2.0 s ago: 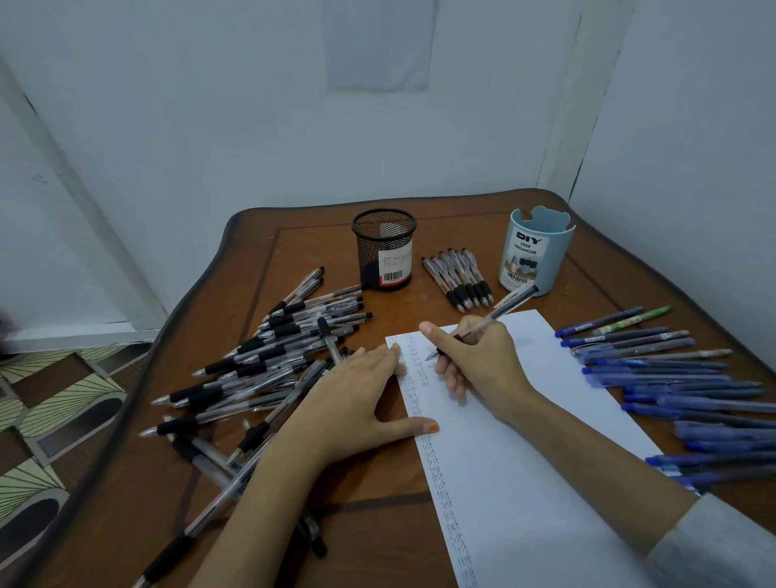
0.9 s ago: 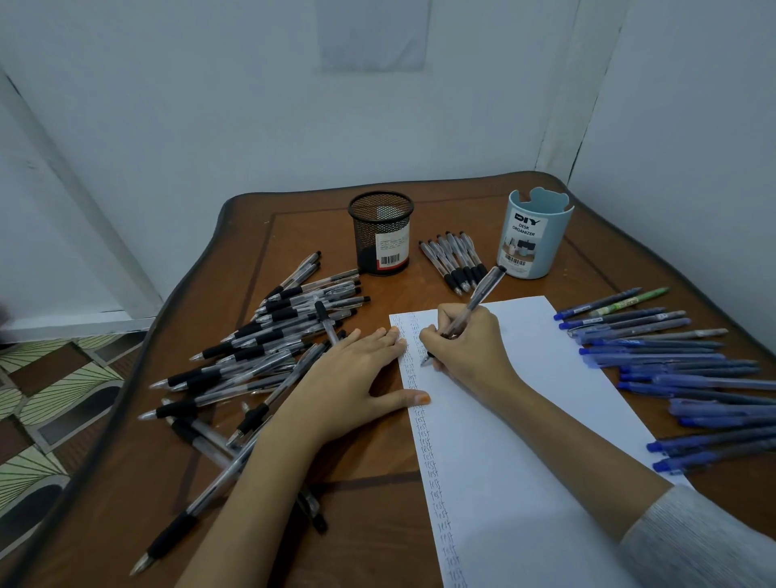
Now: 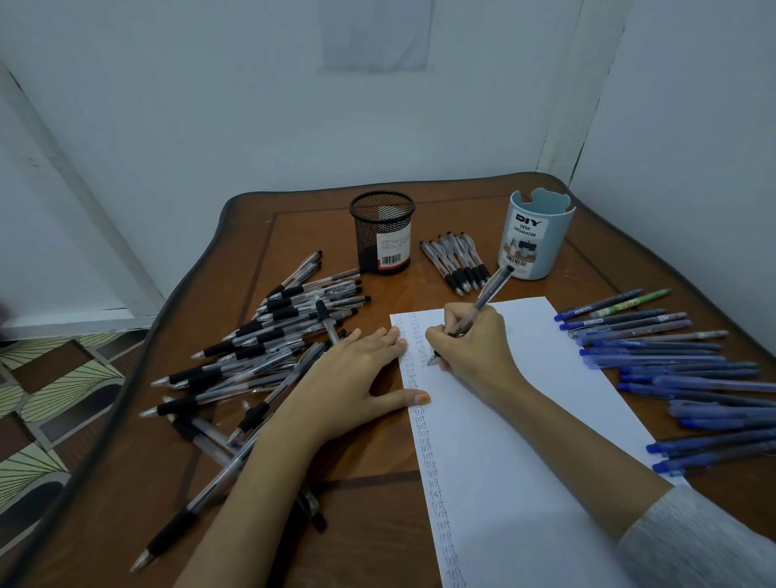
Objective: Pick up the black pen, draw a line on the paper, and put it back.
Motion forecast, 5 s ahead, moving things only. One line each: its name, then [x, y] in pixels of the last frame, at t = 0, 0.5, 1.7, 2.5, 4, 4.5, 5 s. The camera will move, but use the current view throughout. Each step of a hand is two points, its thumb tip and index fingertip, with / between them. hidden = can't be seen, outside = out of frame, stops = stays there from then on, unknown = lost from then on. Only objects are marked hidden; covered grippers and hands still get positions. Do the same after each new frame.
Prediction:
clear pen with black grip: [472, 314] [471, 312] [449, 301] [463, 261] [480, 261] stops
clear pen with black grip: [307, 500] [307, 500] [307, 500] [307, 500] [347, 420] [560, 346] [567, 360]
left hand: [427, 397]/[415, 334] [428, 397]/[415, 334] [430, 398]/[415, 334] [426, 397]/[415, 332] [314, 442]/[329, 405] [447, 441]/[432, 389] [460, 439]/[442, 387]
right hand: [430, 325]/[447, 339] [434, 324]/[448, 338] [453, 297]/[429, 288] [460, 253]/[465, 256] [370, 412]/[370, 409] [593, 261]/[528, 273] [569, 278]/[522, 302]

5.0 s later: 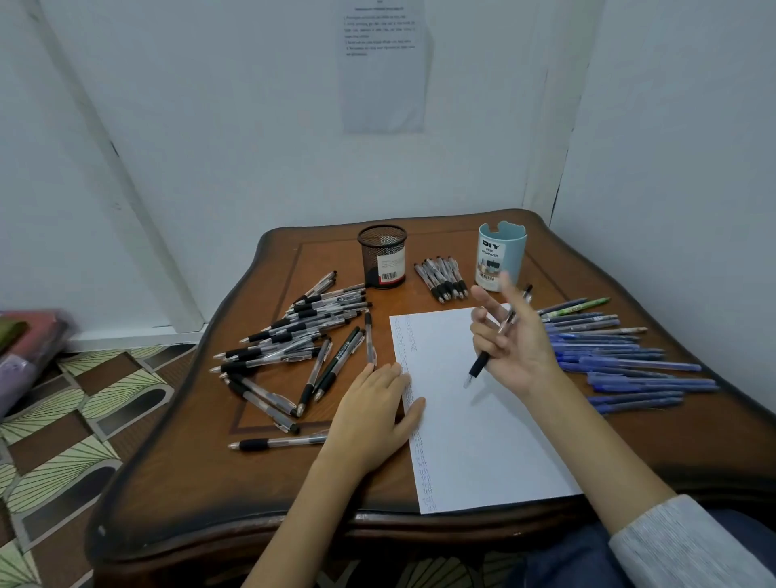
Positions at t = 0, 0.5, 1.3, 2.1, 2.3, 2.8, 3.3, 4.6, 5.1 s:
clear pen with black grip: [500, 336] [481, 347] [454, 310] [445, 314] [445, 315] [446, 313] [447, 313] [438, 296] [452, 270]
left hand: [426, 391]/[418, 361] [425, 390]/[421, 367] [427, 386]/[418, 358] [428, 387]/[418, 357] [428, 387]/[418, 357] [427, 386]/[418, 356] [427, 387]/[417, 356] [427, 382]/[418, 351] [424, 378]/[415, 342]
right hand: [495, 278]/[466, 295] [487, 290]/[455, 303] [413, 312]/[425, 325] [419, 327]/[429, 336] [420, 329]/[431, 336] [422, 329]/[433, 335] [424, 327]/[432, 335] [441, 300]/[431, 298] [457, 273]/[462, 272]

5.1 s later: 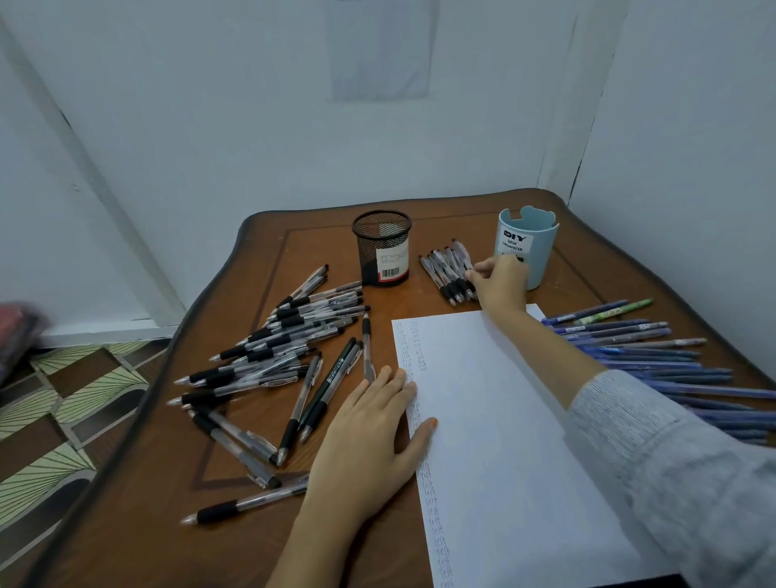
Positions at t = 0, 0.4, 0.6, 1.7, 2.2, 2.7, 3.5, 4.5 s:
clear pen with black grip: [367, 346] [367, 346] [369, 353] [435, 313] [455, 329] [465, 304] [469, 323] [463, 328]
right hand: [471, 269]/[477, 267] [422, 292]/[412, 285] [372, 340]/[353, 336] [411, 329]/[415, 329] [402, 358]/[433, 356] [437, 292]/[415, 315] [416, 319]/[435, 337] [429, 339]/[442, 351]

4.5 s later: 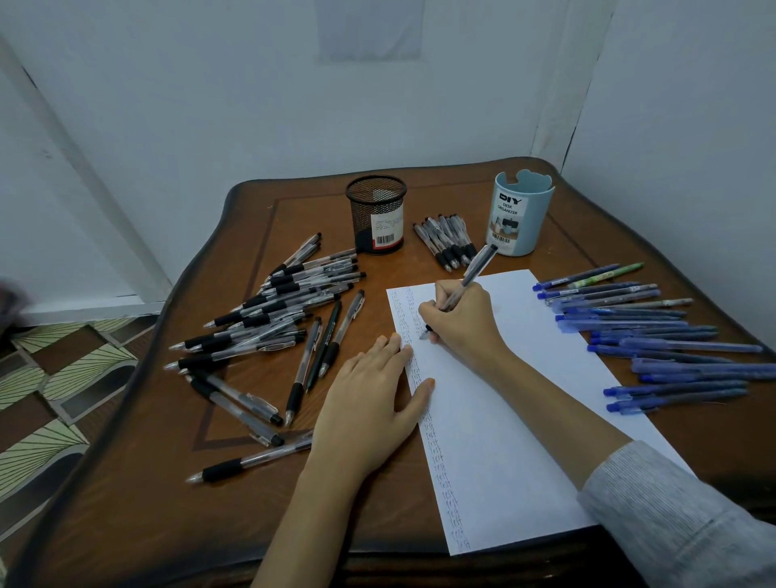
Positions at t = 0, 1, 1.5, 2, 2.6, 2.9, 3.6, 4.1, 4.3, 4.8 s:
clear pen with black grip: [460, 292] [464, 290] [472, 286] [454, 295] [446, 296] [442, 289] [464, 229] [466, 235] stops
clear pen with black grip: [342, 333] [342, 333] [342, 333] [342, 333] [342, 333] [342, 333] [342, 333] [342, 333] [343, 326] [372, 308]
right hand: [426, 304]/[440, 314] [431, 301]/[443, 312] [432, 294]/[443, 308] [433, 272]/[424, 268] [437, 266]/[429, 267] [431, 267]/[431, 264] [462, 232]/[469, 228] [394, 270]/[384, 260] [366, 298]/[347, 288] [401, 287]/[397, 284]

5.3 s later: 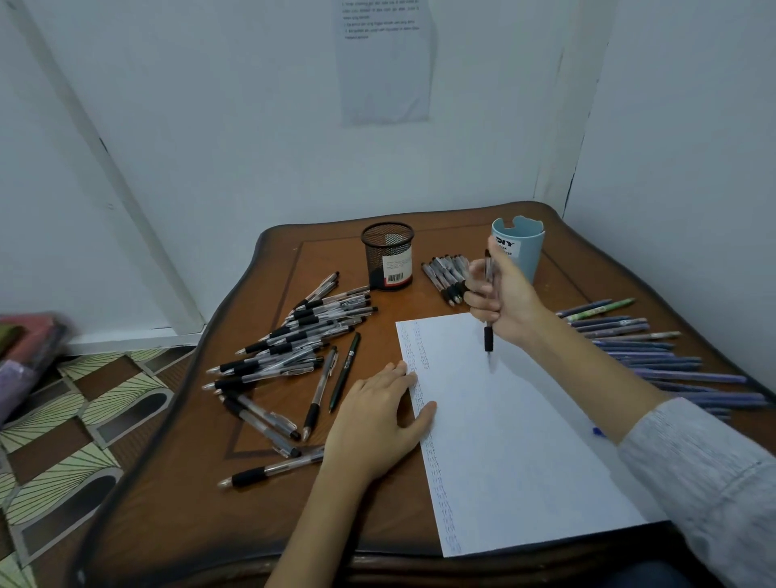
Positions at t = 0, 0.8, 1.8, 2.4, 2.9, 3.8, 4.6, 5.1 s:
clear pen with black grip: [489, 303] [469, 315] [460, 327] [460, 328] [463, 326] [460, 333] [449, 332] [462, 275]
right hand: [483, 244]/[470, 271] [443, 298]/[429, 319] [430, 338]/[443, 349] [433, 342]/[447, 351] [436, 340]/[447, 347] [447, 305]/[431, 314] [444, 309]/[431, 304] [469, 286]/[475, 276]

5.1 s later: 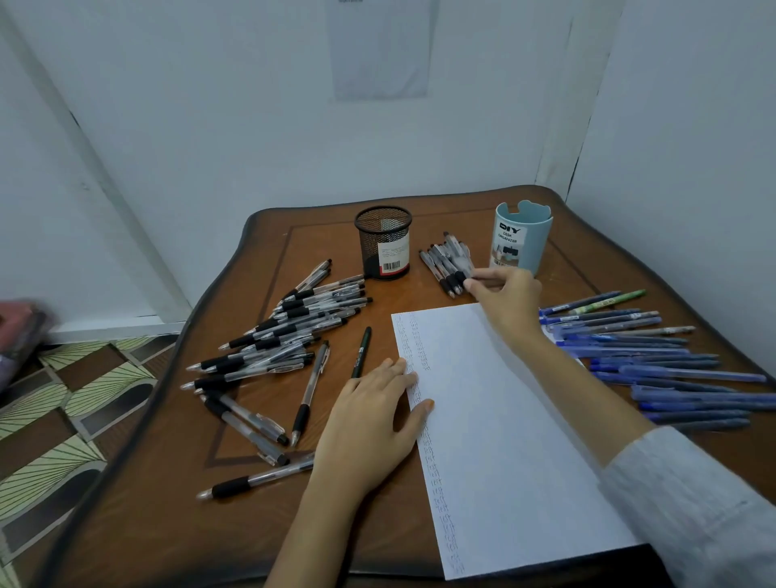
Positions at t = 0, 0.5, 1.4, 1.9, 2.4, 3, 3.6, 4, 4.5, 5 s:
clear pen with black grip: [263, 478] [263, 478] [263, 478] [263, 478] [295, 474] [485, 356] [534, 357] [482, 325] [475, 322] [470, 328]
left hand: [433, 395]/[423, 357] [435, 392]/[426, 350] [393, 375]/[401, 403] [263, 413]/[293, 407] [266, 423]/[279, 408] [340, 434]/[341, 425] [414, 381]/[416, 354] [427, 394]/[419, 381] [427, 397]/[420, 374] [434, 399]/[425, 352]
right hand: [470, 275]/[477, 264] [471, 261]/[473, 258] [445, 373]/[430, 367] [405, 404]/[387, 396] [336, 462]/[329, 442] [503, 290]/[474, 288] [519, 283]/[485, 295] [450, 300]/[434, 331] [423, 321]/[445, 347] [434, 341]/[449, 354]

